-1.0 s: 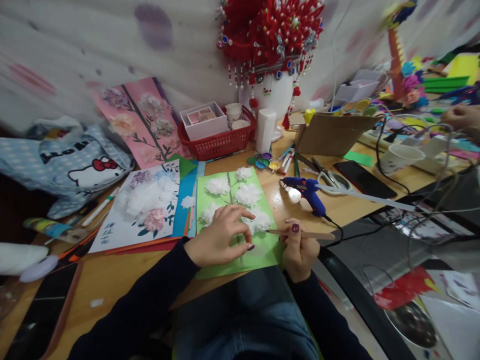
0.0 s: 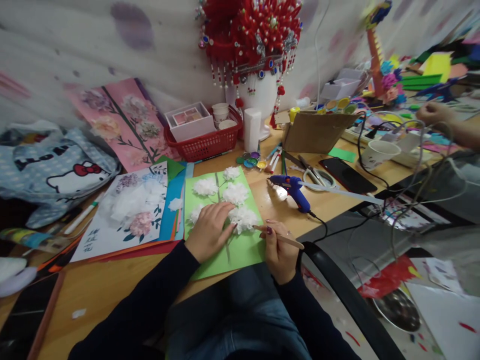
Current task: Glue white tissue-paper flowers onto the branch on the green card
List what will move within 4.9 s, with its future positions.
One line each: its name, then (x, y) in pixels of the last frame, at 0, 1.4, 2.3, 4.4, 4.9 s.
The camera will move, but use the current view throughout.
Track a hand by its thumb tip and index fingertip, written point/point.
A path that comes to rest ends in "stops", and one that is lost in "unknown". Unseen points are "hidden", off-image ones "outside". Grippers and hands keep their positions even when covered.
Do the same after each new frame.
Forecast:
flat wooden craft stick: (279, 236) (276, 216) (283, 227) (284, 215) (283, 217)
left hand: (234, 225)/(236, 209) (232, 231)/(232, 215) (231, 230)/(232, 214) (172, 206)/(173, 209) (165, 208)/(171, 211)
right hand: (270, 231)/(259, 232) (267, 214)/(260, 220) (266, 219)/(259, 222) (274, 206)/(268, 217) (275, 209)/(269, 220)

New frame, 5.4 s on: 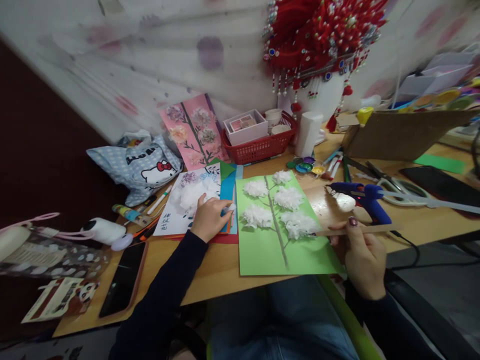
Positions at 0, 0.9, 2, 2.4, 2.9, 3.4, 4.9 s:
flat wooden craft stick: (359, 230) (357, 232) (381, 249) (352, 244) (344, 241) (332, 227) (333, 238)
left hand: (228, 210)/(232, 205) (242, 215)/(248, 225) (311, 235)/(312, 222) (294, 229)/(298, 215) (286, 248)/(280, 217) stops
right hand: (350, 220)/(331, 230) (347, 223)/(326, 235) (381, 239)/(348, 243) (346, 239)/(329, 241) (332, 235)/(317, 236) (322, 224)/(311, 229) (325, 234)/(313, 235)

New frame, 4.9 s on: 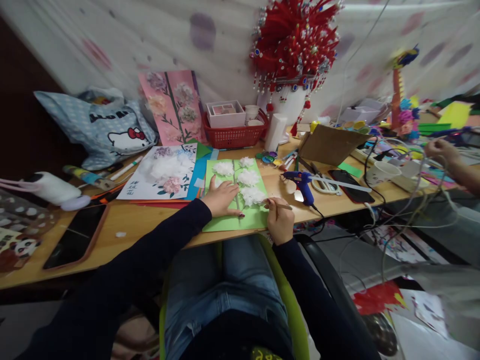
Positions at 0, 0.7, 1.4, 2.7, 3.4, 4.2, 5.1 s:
flat wooden craft stick: (276, 205) (287, 200) (283, 206) (291, 194) (290, 200) (285, 206) (296, 213)
small white tissue piece: (199, 183) (199, 183) (199, 183) (199, 183) (199, 183) (198, 182) (259, 202)
left hand: (242, 214)/(242, 193) (242, 215)/(240, 192) (243, 214)/(242, 190) (242, 213)/(241, 191) (243, 214)/(241, 191) (195, 179)/(192, 183) (257, 198)/(254, 200)
right hand: (271, 201)/(264, 204) (281, 194)/(270, 198) (276, 202)/(269, 203) (293, 187)/(277, 195) (284, 194)/(274, 199) (279, 201)/(268, 203) (288, 203)/(274, 203)

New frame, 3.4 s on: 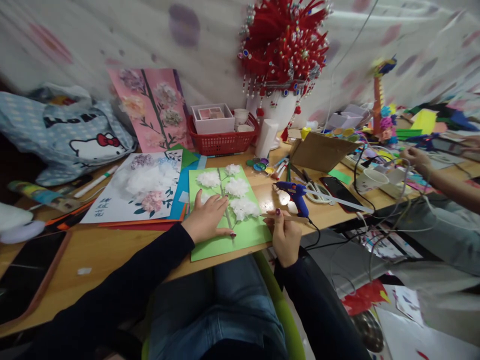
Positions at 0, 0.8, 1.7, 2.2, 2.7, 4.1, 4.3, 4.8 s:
flat wooden craft stick: (285, 217) (280, 225) (292, 232) (276, 228) (272, 226) (275, 212) (278, 210) (292, 215)
small white tissue piece: (185, 197) (183, 196) (253, 218) hidden hidden hidden hidden hidden
left hand: (235, 231)/(232, 205) (179, 194)/(176, 197) (249, 213)/(246, 216) (224, 204)/(230, 194) (233, 222)/(229, 203) (232, 222)/(230, 203) (233, 222)/(229, 203) (230, 220)/(229, 207)
right hand: (279, 212)/(267, 215) (274, 219)/(262, 221) (283, 222)/(268, 220) (266, 220)/(258, 220) (263, 216)/(255, 220) (270, 198)/(263, 211) (272, 197)/(264, 209) (283, 199)/(271, 209)

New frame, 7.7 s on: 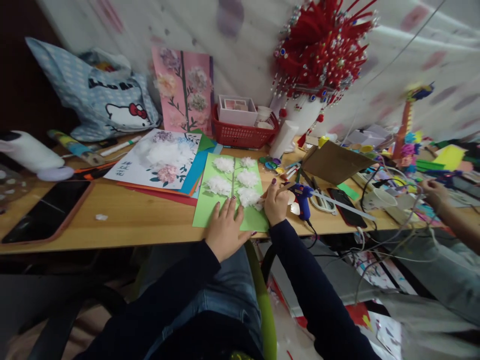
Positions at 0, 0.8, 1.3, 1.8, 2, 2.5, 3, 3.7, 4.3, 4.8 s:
flat wooden craft stick: (277, 190) (273, 194) (244, 208) (238, 208) (251, 204) (283, 192) (289, 207) (328, 231) (320, 226) (312, 222)
blue hot glue gun: (301, 195) (301, 195) (301, 195) (301, 195) (301, 195) (301, 195) (301, 195) (301, 195) (304, 192) (289, 206)
left hand: (251, 229)/(242, 208) (251, 229)/(241, 208) (249, 229)/(241, 209) (248, 229)/(240, 213) (249, 228)/(241, 209) (250, 228)/(241, 209) (253, 219)/(256, 207) (183, 157)/(182, 145) (237, 220)/(237, 220) (236, 209)/(240, 209)
right hand: (275, 182)/(263, 200) (265, 186)/(259, 201) (238, 199)/(245, 206) (234, 202)/(242, 206) (250, 192)/(251, 198) (279, 182)/(265, 199) (279, 194)/(264, 210) (329, 211)/(333, 214) (295, 192)/(295, 200) (280, 204)/(287, 212)

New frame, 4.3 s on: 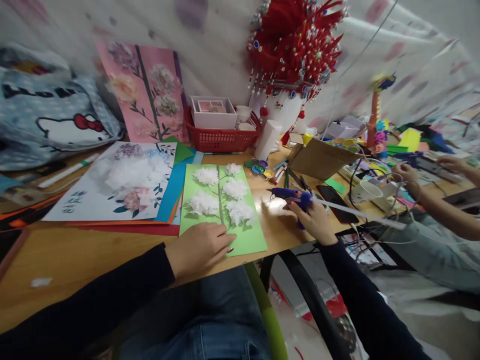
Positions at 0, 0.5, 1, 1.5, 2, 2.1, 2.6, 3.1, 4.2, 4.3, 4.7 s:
flat wooden craft stick: (323, 242) (316, 242) (306, 240) (306, 240) (307, 241) (307, 243) (305, 245) (303, 247) stops
blue hot glue gun: (298, 199) (285, 221) (280, 220) (280, 218) (280, 220) (280, 220) (277, 223) stops
left hand: (230, 245)/(229, 243) (227, 230)/(231, 228) (225, 229)/(230, 229) (225, 229)/(229, 230) (224, 230)/(228, 232) (224, 230)/(228, 232) (226, 231)/(232, 231) (224, 228)/(234, 224) (223, 227)/(232, 219) stops
right hand: (289, 201)/(290, 208) (277, 222)/(285, 228) (270, 220)/(282, 229) (270, 220)/(278, 225) (270, 223)/(278, 226) (269, 225)/(277, 227) (267, 226)/(272, 227) (264, 229)/(269, 224) (263, 228)/(267, 224) (264, 229)/(269, 227) (265, 229)/(271, 227)

